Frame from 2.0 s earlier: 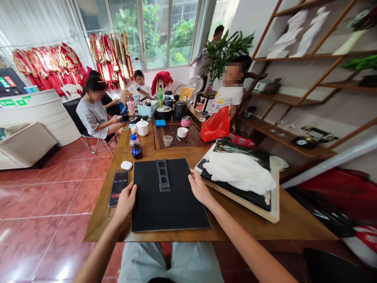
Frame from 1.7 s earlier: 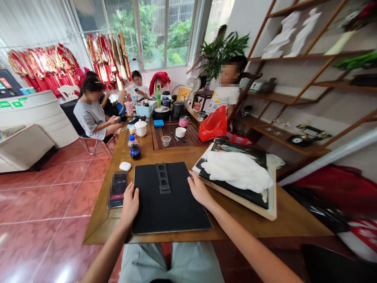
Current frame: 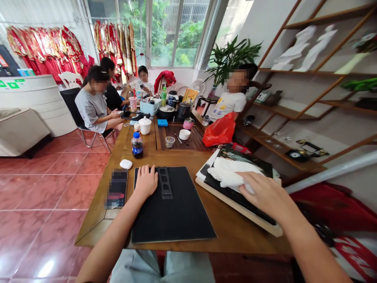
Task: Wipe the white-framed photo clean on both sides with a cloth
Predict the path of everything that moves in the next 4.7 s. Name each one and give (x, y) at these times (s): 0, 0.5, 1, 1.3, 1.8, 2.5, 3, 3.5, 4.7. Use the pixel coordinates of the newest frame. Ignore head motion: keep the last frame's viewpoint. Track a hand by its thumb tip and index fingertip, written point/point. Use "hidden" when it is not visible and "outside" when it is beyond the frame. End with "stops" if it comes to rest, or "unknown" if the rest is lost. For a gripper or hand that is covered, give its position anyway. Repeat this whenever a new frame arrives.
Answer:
white cloth: (234, 173) (178, 165) (180, 169) (182, 171) (185, 182) (192, 211) (198, 215) (170, 171) (198, 240)
right hand: (242, 183)/(233, 173) (185, 175)/(177, 167) (175, 178)/(168, 165) (180, 182)/(172, 169) (186, 195)/(174, 182) (196, 229)/(178, 209) (208, 228)/(190, 205) (166, 181)/(157, 170) (206, 256)/(179, 235)

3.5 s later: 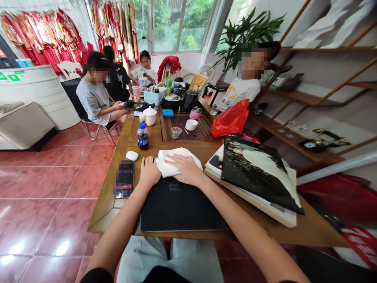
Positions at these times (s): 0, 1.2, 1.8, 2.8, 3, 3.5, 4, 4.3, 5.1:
white cloth: (177, 162) (207, 229) (172, 161) (189, 207) (179, 175) (167, 163) (171, 184) (179, 203) (182, 162)
left hand: (159, 166)/(158, 161) (157, 161)/(157, 161) (152, 163)/(151, 161) (150, 161)/(151, 160) (148, 158)/(152, 159) (147, 155)/(151, 157) (148, 156)/(152, 157) (153, 158)/(152, 160) (157, 160)/(155, 161)
right hand: (173, 172)/(163, 161) (215, 244)/(188, 224) (168, 171)/(158, 163) (194, 223)/(175, 208) (185, 187)/(169, 173) (164, 177)/(152, 168) (172, 200)/(155, 190) (183, 221)/(161, 208) (184, 175)/(171, 161)

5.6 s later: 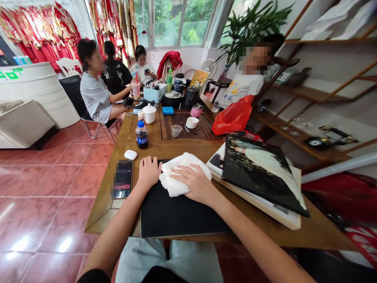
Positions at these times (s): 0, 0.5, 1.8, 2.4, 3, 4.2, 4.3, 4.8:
white cloth: (183, 174) (197, 212) (184, 158) (188, 170) (197, 194) (169, 210) (170, 210) (185, 210)
left hand: (160, 163)/(156, 162) (161, 162)/(155, 162) (162, 165)/(160, 155) stops
right hand: (181, 186)/(169, 177) (191, 231)/(179, 216) (180, 166)/(170, 156) (190, 183)/(174, 171) (202, 211)/(181, 195) (159, 219)/(148, 216) (160, 219)/(151, 217) (184, 220)/(171, 219)

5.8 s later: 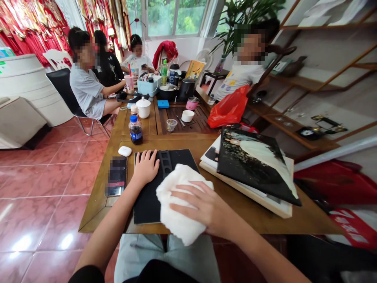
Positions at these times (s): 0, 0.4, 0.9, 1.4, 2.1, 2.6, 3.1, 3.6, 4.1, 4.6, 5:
white cloth: (183, 202) (167, 194) (189, 187) (203, 187) (176, 175) (190, 174) (185, 163) (174, 153) (192, 139) (186, 149) (187, 151)
right hand: (183, 212)/(168, 205) (162, 203)/(152, 201) (188, 196)/(177, 194) (213, 197)/(191, 190) (175, 182)/(163, 181) (193, 183)/(181, 178) (193, 173)/(177, 161) (176, 159)/(167, 157) (186, 143)/(176, 140) (185, 154)/(173, 152) (190, 157)/(174, 150)

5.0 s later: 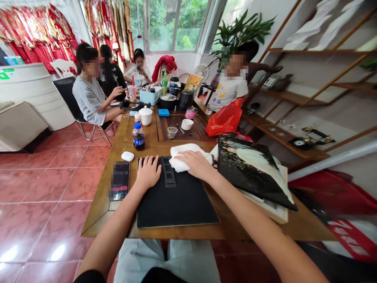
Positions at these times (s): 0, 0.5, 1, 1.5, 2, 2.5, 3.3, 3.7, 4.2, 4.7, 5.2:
white-framed photo with black back: (174, 191) (174, 191) (174, 191) (174, 191) (174, 191) (172, 200) (177, 217) (185, 214) (168, 154) (169, 163) (170, 175)
white cloth: (188, 157) (196, 188) (209, 216) (255, 155) (257, 164) stops
left hand: (160, 166)/(159, 157) (160, 165)/(158, 157) (159, 165)/(158, 157) (160, 178)/(160, 166) (162, 209)/(166, 190) (161, 226)/(168, 201) (135, 251)/(155, 246) (125, 223)/(140, 206) (141, 129)/(136, 120) (146, 136)/(142, 134) (144, 150)/(141, 151)
right hand: (191, 163)/(175, 156) (201, 201)/(180, 188) (230, 233)/(194, 213) (248, 163)/(234, 148) (226, 186)/(222, 164) (204, 246)/(191, 204) (221, 242)/(203, 230) (241, 224)/(218, 201) (201, 124)/(201, 116) (186, 131)/(188, 129) (182, 148)/(184, 143)

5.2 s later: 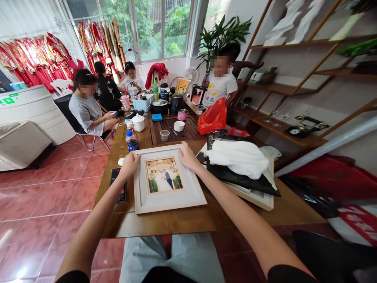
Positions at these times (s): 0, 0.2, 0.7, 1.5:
left hand: (138, 155)/(137, 156) (138, 157)/(136, 160) (137, 159)/(136, 162) (135, 166)/(134, 159)
right hand: (174, 150)/(176, 145) (173, 152)/(175, 148) (171, 156)/(174, 151) (187, 175)/(185, 168)

